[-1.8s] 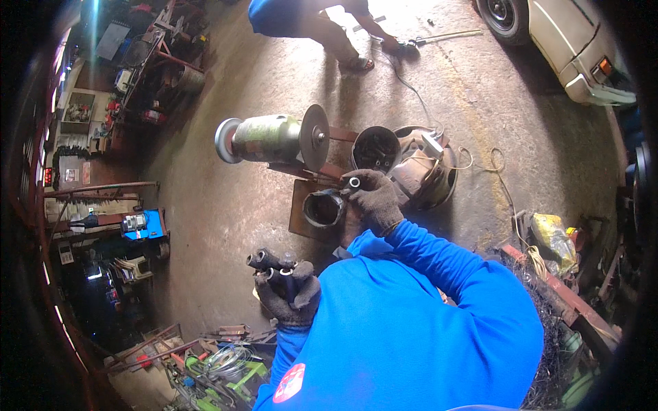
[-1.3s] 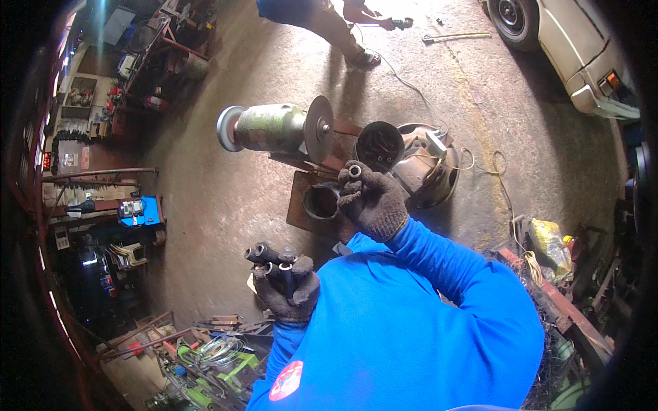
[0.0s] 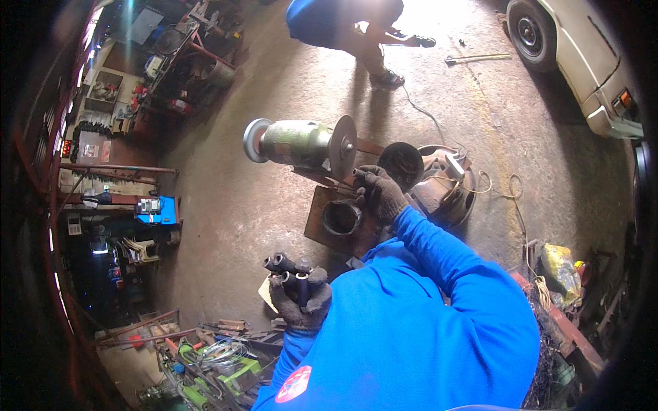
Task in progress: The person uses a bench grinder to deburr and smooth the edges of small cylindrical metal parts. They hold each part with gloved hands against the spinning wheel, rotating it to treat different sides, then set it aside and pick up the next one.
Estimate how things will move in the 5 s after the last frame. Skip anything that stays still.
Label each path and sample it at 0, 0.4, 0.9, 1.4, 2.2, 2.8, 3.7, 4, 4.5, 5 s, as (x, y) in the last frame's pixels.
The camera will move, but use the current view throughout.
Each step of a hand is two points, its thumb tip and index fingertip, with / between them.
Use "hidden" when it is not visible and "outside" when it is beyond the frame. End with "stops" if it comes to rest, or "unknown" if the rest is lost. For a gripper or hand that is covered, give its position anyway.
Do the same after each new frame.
small cylindrical metal sleeve: (361, 174) (358, 171) (350, 176) (348, 172) (349, 173) (352, 173) (358, 171) (372, 192) (442, 219) (494, 226)
bunch of dark metal sleeves: (288, 272) (287, 271) (286, 270) (284, 272) (286, 270) (288, 269) (279, 269) (277, 260) (258, 264) (256, 271)
left hand: (269, 278)/(276, 256) (271, 278)/(276, 256) (269, 277)/(275, 254) (268, 278)/(269, 258) (270, 277)/(273, 257) (270, 275)/(276, 253) (265, 275)/(266, 255) (255, 270)/(266, 252) (244, 266)/(267, 258) (243, 274)/(252, 264)
right hand: (362, 174)/(363, 167) (361, 173)/(356, 167) (353, 173)/(351, 173) (353, 171)/(348, 171) (351, 170)/(347, 171) (351, 177)/(346, 169) (358, 174)/(356, 167) (374, 196)/(372, 191) (446, 227)/(444, 218) (494, 232)/(494, 219)

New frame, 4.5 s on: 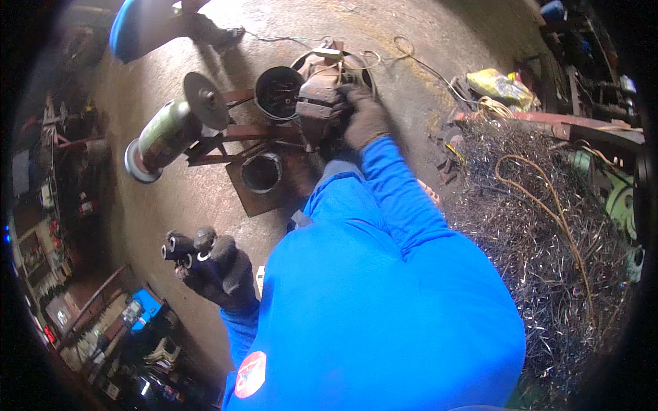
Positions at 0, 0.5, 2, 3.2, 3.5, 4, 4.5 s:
small cylindrical metal sleeve: (342, 92) (398, 66) (242, 108) (231, 122) stops
bunch of dark metal sleeves: (185, 252) (201, 267) (250, 295) (240, 274) (237, 268) (233, 265) (229, 265)
left hand: (175, 266)/(187, 239) (194, 281)/(191, 262) (260, 315)/(247, 296) (245, 301)/(238, 279) (242, 302)/(231, 278) (236, 299)/(222, 276) (233, 295)/(217, 277)
right hand: (352, 96)/(344, 91) (402, 69)/(393, 60) (247, 106)/(242, 109) (232, 120)/(229, 124) (235, 125)/(229, 121) (234, 124)/(229, 121) (230, 121)/(229, 124)

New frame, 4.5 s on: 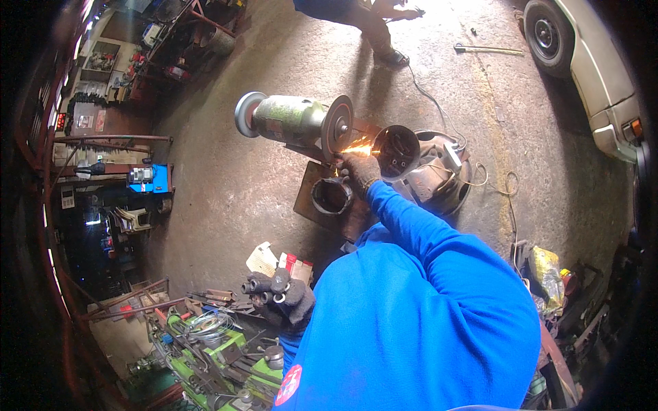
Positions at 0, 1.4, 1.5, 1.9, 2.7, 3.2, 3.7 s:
left hand: (254, 301)/(256, 291) (256, 297)/(256, 287) (256, 298)/(257, 288) (255, 298)/(257, 288) (258, 299)/(262, 287) (261, 297)/(261, 285) (257, 295)/(264, 280)

